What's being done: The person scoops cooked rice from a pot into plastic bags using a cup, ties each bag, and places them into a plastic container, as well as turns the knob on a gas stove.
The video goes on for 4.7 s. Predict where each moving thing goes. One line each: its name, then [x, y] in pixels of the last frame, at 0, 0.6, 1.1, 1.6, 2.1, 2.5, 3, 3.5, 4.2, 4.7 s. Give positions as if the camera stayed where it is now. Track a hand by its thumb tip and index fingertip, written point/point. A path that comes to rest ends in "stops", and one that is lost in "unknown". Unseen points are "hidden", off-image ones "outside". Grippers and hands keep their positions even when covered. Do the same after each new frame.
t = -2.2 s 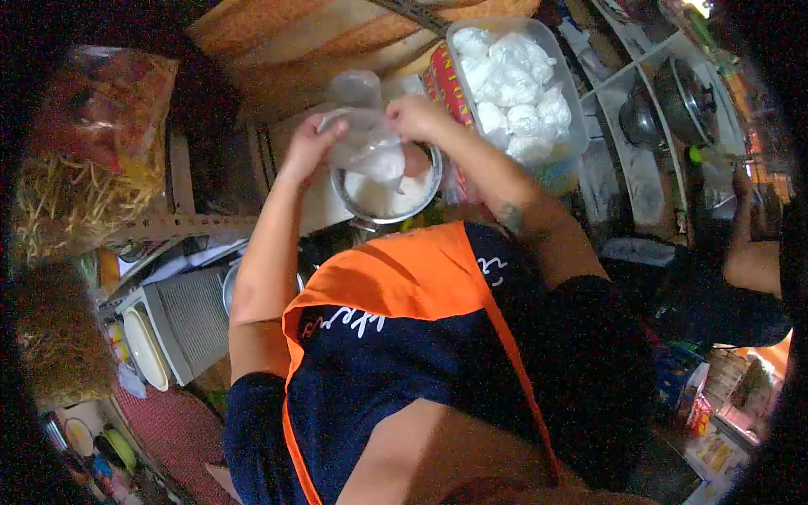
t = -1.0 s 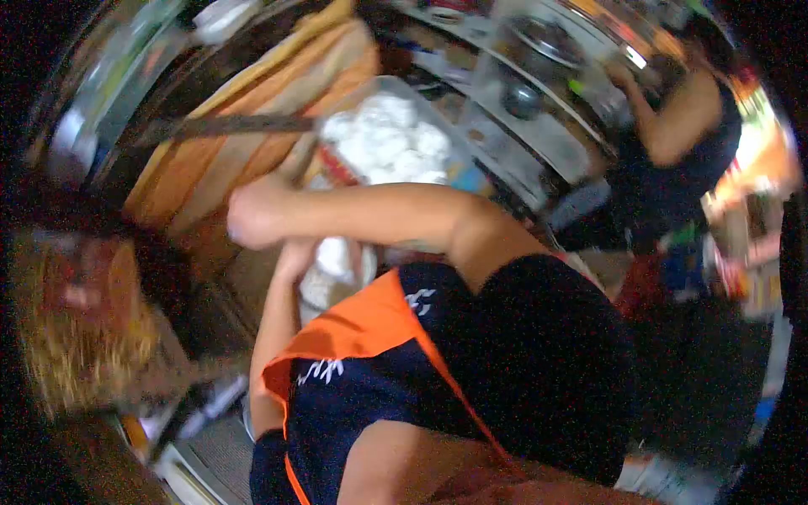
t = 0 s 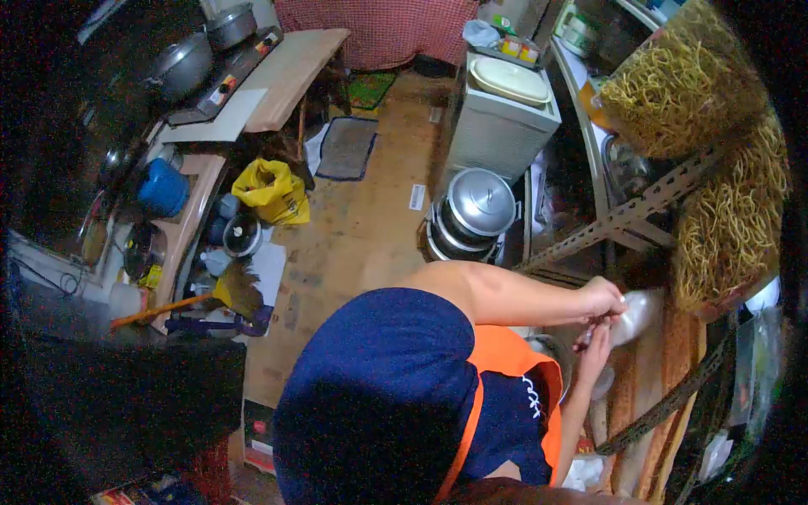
clear plastic bag of rice: [627, 317] [598, 339] [601, 376] [600, 407] [582, 460] [554, 490] [599, 456] hidden hidden hidden
left hand: [623, 308]/[616, 313] [611, 327]/[612, 322] [615, 374]/[620, 366] [609, 398]/[616, 404] [603, 445]/[607, 448] [565, 477]/[569, 486] [576, 423]/[594, 409] [439, 342]/[438, 329] [372, 330]/[370, 320] [352, 254]/[353, 250]
right hand: [603, 325]/[595, 326] [609, 353]/[608, 358] [648, 374]/[648, 365] [613, 408]/[632, 405] [599, 467]/[607, 472] [578, 499]/[589, 502] [591, 473]/[605, 469] [594, 498]/[599, 502] [589, 464]/[590, 466] [520, 380]/[533, 375]

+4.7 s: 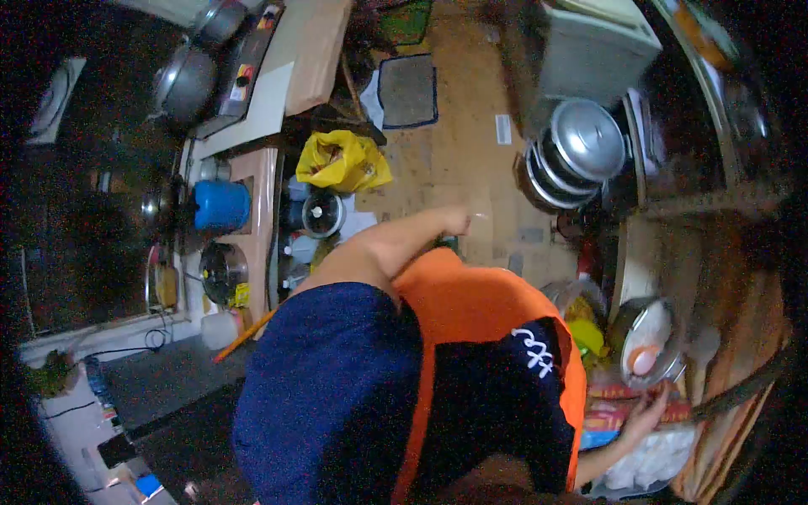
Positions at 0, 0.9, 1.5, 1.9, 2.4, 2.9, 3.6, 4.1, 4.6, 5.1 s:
left hand: [465, 232]/[464, 226] [354, 262]/[357, 265] [398, 205]/[400, 207] [398, 188]/[400, 192] [412, 201]/[420, 205] [437, 194]/[440, 197] [436, 193]/[441, 197] [441, 196]/[445, 199] [444, 195]/[448, 199] [439, 194]/[441, 198]
right hand: [654, 390]/[665, 381] [266, 77]/[272, 74] [242, 87]/[250, 82] [240, 87]/[242, 82] [243, 86]/[240, 80] [245, 90]/[241, 81] [245, 94]/[243, 86] [244, 89]/[243, 82] [247, 87]/[243, 81] [247, 81]/[246, 76]

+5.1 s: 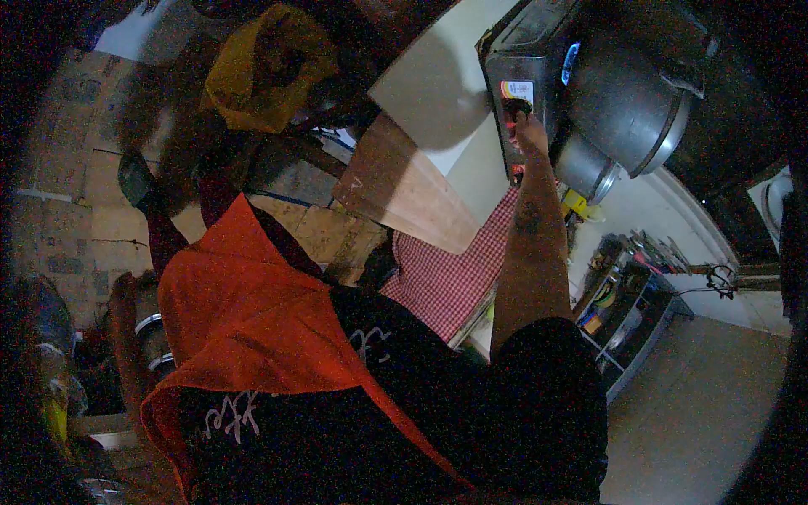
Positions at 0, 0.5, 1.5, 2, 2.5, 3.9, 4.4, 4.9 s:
left hand: [132, 283]/[129, 275] [134, 283]/[131, 276] [128, 299]/[122, 292] [83, 390]/[80, 384] [98, 392]/[97, 388] [131, 501]/[133, 493] unknown
right hand: [514, 115]/[519, 119] [517, 115]/[524, 115] [500, 133]/[501, 135] [413, 123]/[411, 118] [387, 141]/[396, 112] unknown

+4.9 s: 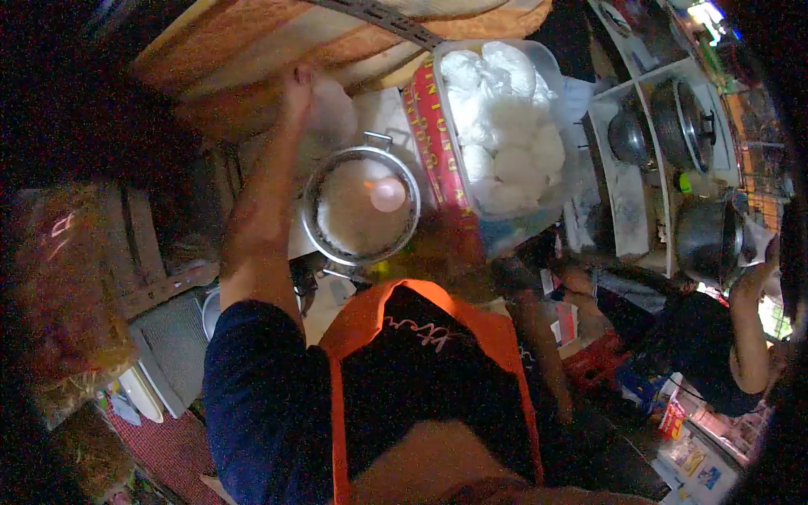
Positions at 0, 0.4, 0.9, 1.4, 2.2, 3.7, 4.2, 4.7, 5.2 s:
clear plastic bag for rice: [328, 107] [327, 114] [332, 126] [303, 238] [316, 278] [292, 307] [309, 281] stops
orange measuring cup: [386, 193] [386, 193] [386, 193] [386, 193] [386, 193] [384, 205] [390, 201] [348, 214] [351, 235]
left hand: [308, 71]/[307, 69] [324, 95]/[320, 90] [335, 164]/[342, 172] [305, 265]/[303, 252] [298, 266]/[292, 282] [267, 307]/[261, 304] [336, 278]/[323, 267] [342, 279]/[329, 270] [339, 279]/[328, 274]
right hand: [513, 304]/[519, 293] [475, 264]/[475, 255] [459, 189]/[420, 203] [335, 247]/[331, 237] [323, 262]/[324, 259] [379, 197]/[380, 193] [396, 217]/[398, 215] [361, 236]/[362, 229] [359, 251]/[362, 250]

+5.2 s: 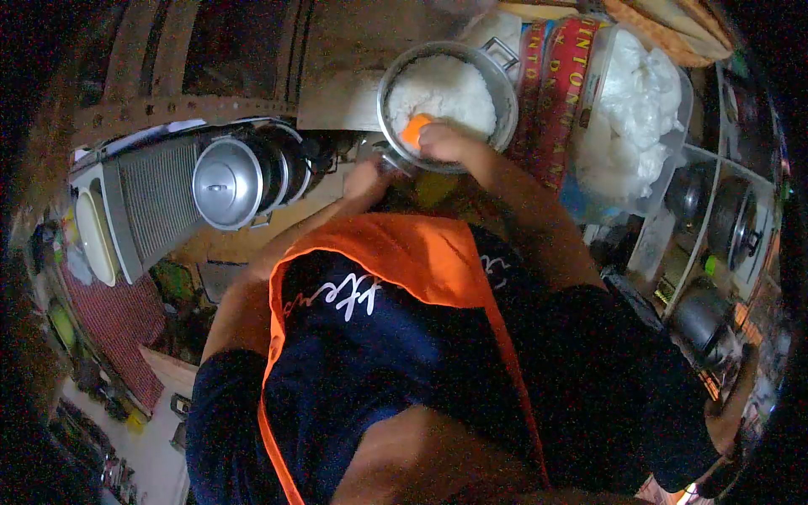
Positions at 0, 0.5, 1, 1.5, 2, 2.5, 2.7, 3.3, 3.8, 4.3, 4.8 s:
clear plastic bag for rice: [367, 160] [368, 163] [355, 125] [485, 121] [458, 111] [459, 113] [472, 131] [475, 119] [599, 188] [573, 184] [685, 178]
orange measuring cup: [417, 131] [418, 140] [465, 114] [490, 113] [476, 87] [510, 95] [459, 144] hidden hidden [479, 109] [479, 109]
left hand: [399, 171]/[384, 160] [400, 173]/[385, 163] [358, 99]/[348, 94] [517, 107]/[519, 108] [446, 63]/[463, 68] [430, 58]/[443, 64] [445, 65]/[466, 79] [522, 181]/[544, 121] [590, 138]/[595, 128] [568, 180]/[574, 171] [674, 165]/[668, 162]
right hand: [423, 151]/[425, 151] [430, 153]/[433, 152] [514, 127]/[497, 125] [521, 139]/[521, 145] [478, 61]/[482, 58] [517, 80]/[524, 79] [455, 152]/[462, 122] [504, 146]/[506, 120] [713, 223]/[738, 225] [573, 210]/[578, 195] [656, 200]/[638, 187]

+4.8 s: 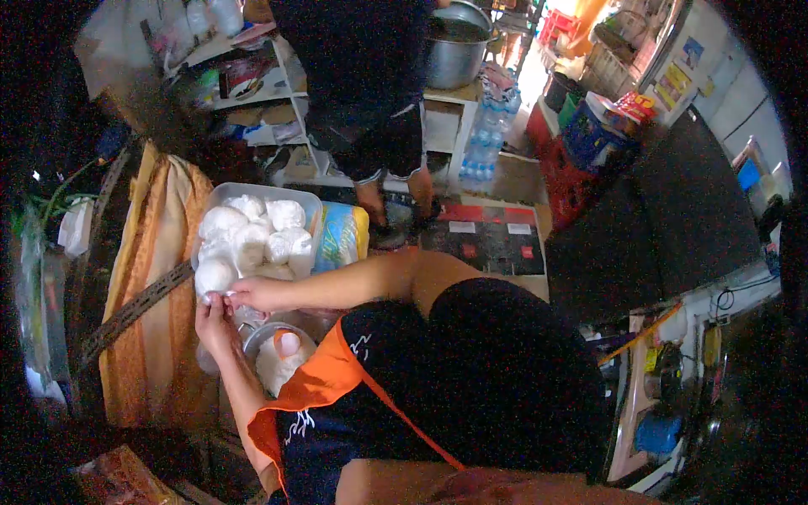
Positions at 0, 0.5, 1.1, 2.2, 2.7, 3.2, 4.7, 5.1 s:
clear plastic bag for rice: [216, 278] [241, 294] [238, 305] [248, 262] [249, 249] hidden hidden hidden
left hand: [212, 293]/[215, 294] [235, 310]/[225, 295] [233, 296]/[218, 286] [245, 297]/[229, 285] [298, 427]/[293, 429] [305, 444]/[297, 443] [222, 361]/[209, 368] [230, 370]/[226, 378]
right hand: [232, 300]/[236, 308] [232, 296]/[231, 293] [227, 292]/[228, 284] [243, 266]/[243, 240] [226, 255]/[230, 244] [201, 344]/[200, 340] [179, 344]/[181, 338] [183, 327]/[188, 323]

